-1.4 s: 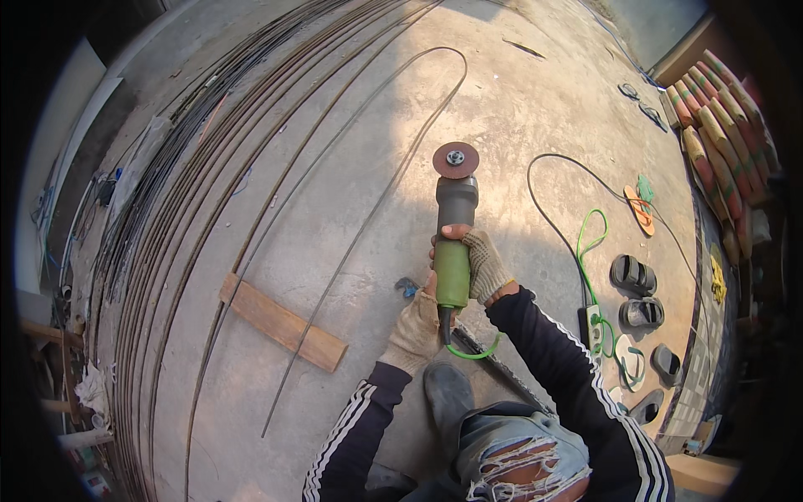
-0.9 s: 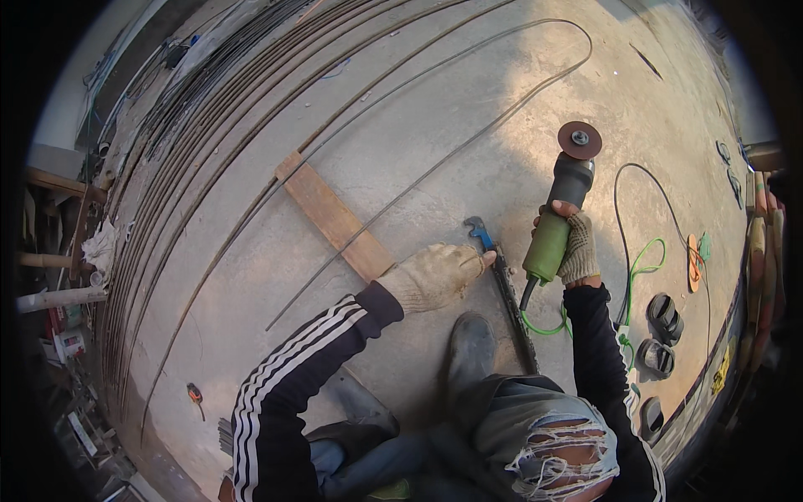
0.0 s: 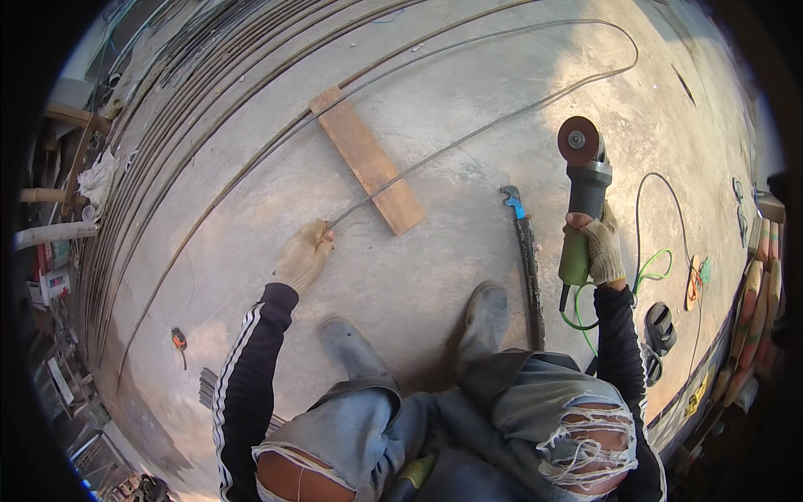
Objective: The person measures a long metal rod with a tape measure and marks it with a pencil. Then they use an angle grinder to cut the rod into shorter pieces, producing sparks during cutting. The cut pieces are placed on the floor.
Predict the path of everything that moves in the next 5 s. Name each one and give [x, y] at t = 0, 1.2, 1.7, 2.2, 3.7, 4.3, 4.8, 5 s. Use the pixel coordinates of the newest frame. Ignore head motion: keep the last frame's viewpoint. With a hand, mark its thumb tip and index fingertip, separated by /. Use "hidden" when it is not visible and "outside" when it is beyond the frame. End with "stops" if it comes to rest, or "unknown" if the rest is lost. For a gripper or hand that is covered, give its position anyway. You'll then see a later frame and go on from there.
green and grey angle grinder: [585, 201] [475, 177] stops
long U-bent metal rod: [634, 44] [625, 48] [622, 47] [622, 47] [618, 44] stops
left hand: [329, 235]/[324, 231] [307, 227]/[303, 230] [307, 227]/[303, 230] [308, 227]/[305, 228] [313, 229]/[305, 226] stops
right hand: [569, 215]/[581, 205] [464, 201]/[482, 179] [463, 198]/[482, 178] [462, 198]/[482, 178] [470, 195]/[485, 174] stops

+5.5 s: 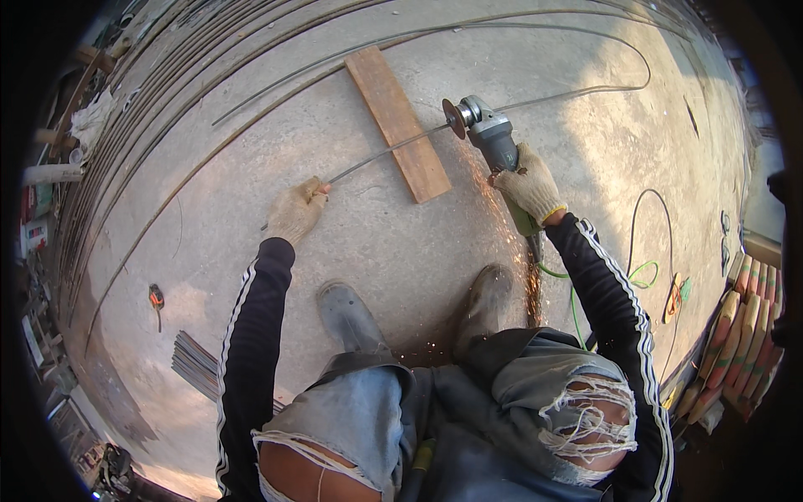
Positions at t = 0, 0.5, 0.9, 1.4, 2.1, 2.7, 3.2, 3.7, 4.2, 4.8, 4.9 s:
green and grey angle grinder: [501, 156] [502, 165] [557, 179] [577, 200] [584, 217] [582, 205] [533, 148] [475, 108] stops
long U-bent metal rod: [647, 65] [650, 63] [657, 66] [655, 59] [641, 49] [639, 47] [644, 50] [639, 46] stops
short metal rod piece: hidden hidden hidden [314, 198] [307, 129] stops
left hand: [325, 191]/[320, 189] [329, 191]/[323, 197] [360, 213]/[358, 230] [279, 249]/[278, 259] [264, 95]/[258, 94] [290, 157]/[277, 164] [305, 142]/[295, 143] stops
right hand: [495, 178]/[511, 163] [493, 188]/[511, 173] [538, 195]/[553, 187] [561, 211]/[575, 208] [569, 228]/[583, 226] [568, 217]/[579, 214] [520, 169]/[534, 156] [466, 127]/[485, 115] stops

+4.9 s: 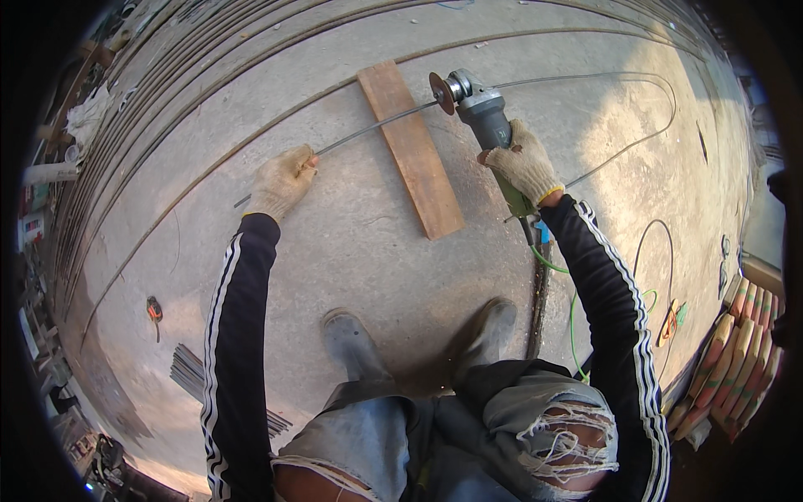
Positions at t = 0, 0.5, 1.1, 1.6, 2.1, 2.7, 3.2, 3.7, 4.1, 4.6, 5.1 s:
green and grey angle grinder: [493, 137] [490, 135] [492, 138] [493, 139] [492, 138] [488, 134] [551, 175] [623, 238] [635, 259] [639, 274] [628, 287]
left hand: [314, 160]/[305, 163] [313, 164]/[305, 166] [314, 160]/[306, 163] [314, 166]/[307, 162] [316, 167]/[308, 166] [315, 161]/[307, 166] [320, 168]/[304, 181] [363, 187]/[352, 202] [359, 179]/[345, 198] [305, 195]/[292, 191] [248, 210]/[242, 185]
right hand: [482, 159]/[501, 142] [481, 156]/[498, 140] [481, 160]/[499, 142] [483, 162]/[501, 145] [482, 157]/[498, 139] [480, 153]/[499, 136] [534, 194]/[550, 182] [610, 242]/[616, 238] [618, 262]/[625, 258] [626, 274]/[633, 271] [615, 288]/[622, 289]

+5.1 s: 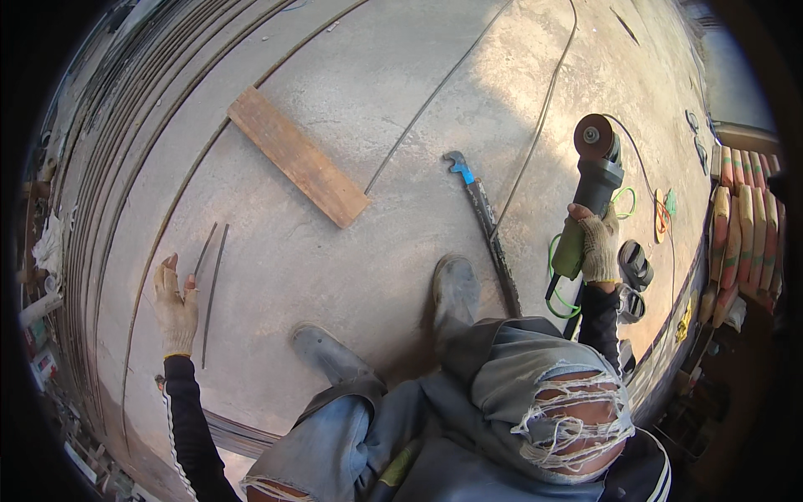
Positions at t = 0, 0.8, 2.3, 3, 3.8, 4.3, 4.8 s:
green and grey angle grinder: [588, 201] [591, 232] [587, 217] [558, 186] [525, 186] [460, 147] [430, 136]
long U-bent metal rod: [572, 5] [567, 38] outside [499, 13] [511, 8] stops
left hand: [188, 274]/[175, 255] [499, 188]/[492, 173] [421, 116]/[404, 118] [232, 261]/[222, 254] [248, 254]/[242, 260] [263, 239]/[257, 242] [263, 238]/[257, 250]
right hand: [573, 207]/[585, 204] [580, 236]/[579, 237] [578, 224]/[572, 225] [544, 199]/[551, 194] [509, 206]/[524, 193] [447, 175]/[466, 148] [424, 163]/[439, 136]

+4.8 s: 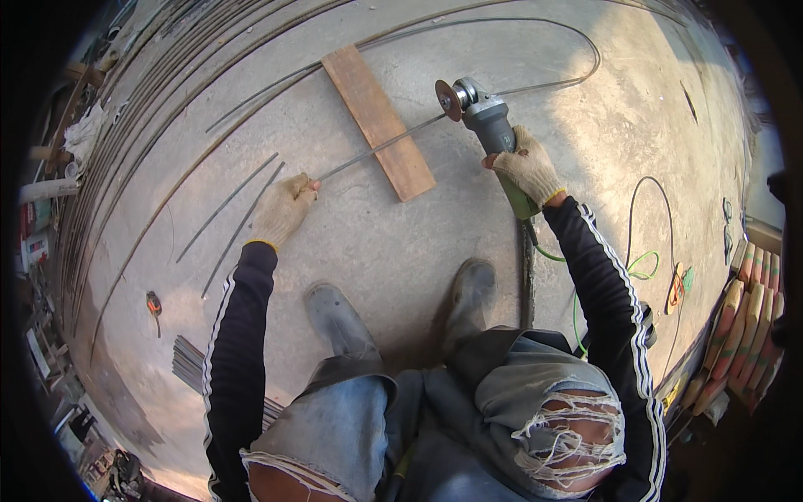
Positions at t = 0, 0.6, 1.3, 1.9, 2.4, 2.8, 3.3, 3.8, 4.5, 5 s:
green and grey angle grinder: [498, 143] [499, 143] [501, 147] [500, 142] [501, 142] [503, 146] [503, 148] [504, 148] [533, 158] [591, 206]
long U-bent metal rod: [597, 51] [596, 51] [596, 52] [594, 50] [595, 51] [594, 51] [594, 51] [592, 49] [603, 46] [611, 37]
left hand: [315, 183]/[303, 195] [317, 183]/[306, 191] [314, 186]/[306, 191] [313, 191]/[312, 186] [314, 193]/[311, 184] [313, 191]/[311, 180] [315, 193]/[311, 184] [317, 189]/[312, 187] [333, 188]/[319, 203] [325, 174]/[325, 195]
right hand: [487, 164]/[504, 146] [488, 164]/[505, 144] [493, 169]/[509, 149] [493, 162]/[506, 144] [493, 162]/[507, 146] [496, 168]/[511, 149] [496, 170]/[511, 153] [495, 171]/[512, 155] [516, 179]/[531, 168] [577, 212]/[587, 212]

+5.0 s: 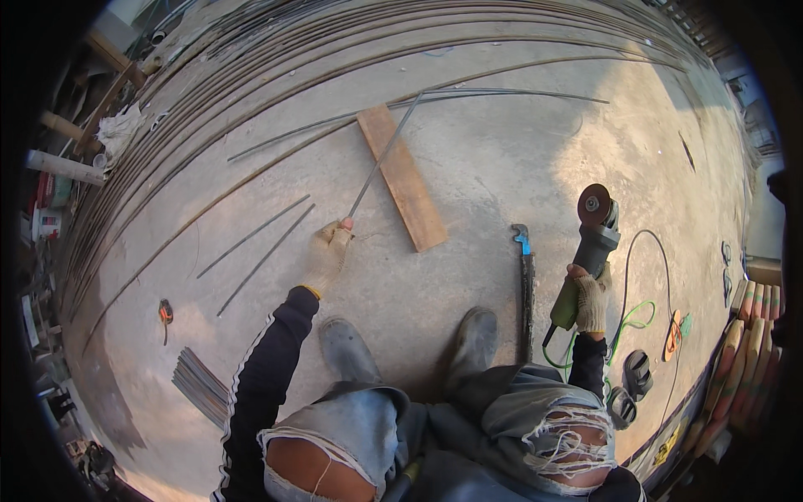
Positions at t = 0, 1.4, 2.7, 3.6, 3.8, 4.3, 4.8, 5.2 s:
green and grey angle grinder: [586, 260] [577, 288] [530, 211] [486, 183] [486, 179] stops
long U-bent metal rod: [607, 102] [586, 113] [601, 118] [597, 120] stops
short metal rod piece: [366, 186] [302, 255] stops
left hand: [350, 221]/[347, 240] [292, 143]/[288, 136] [343, 189]/[334, 191] [345, 193]/[336, 193] [344, 192]/[336, 192] stops
right hand: [573, 265]/[583, 266] [567, 295]/[578, 293] [519, 231]/[531, 216] [475, 198]/[491, 185] stops

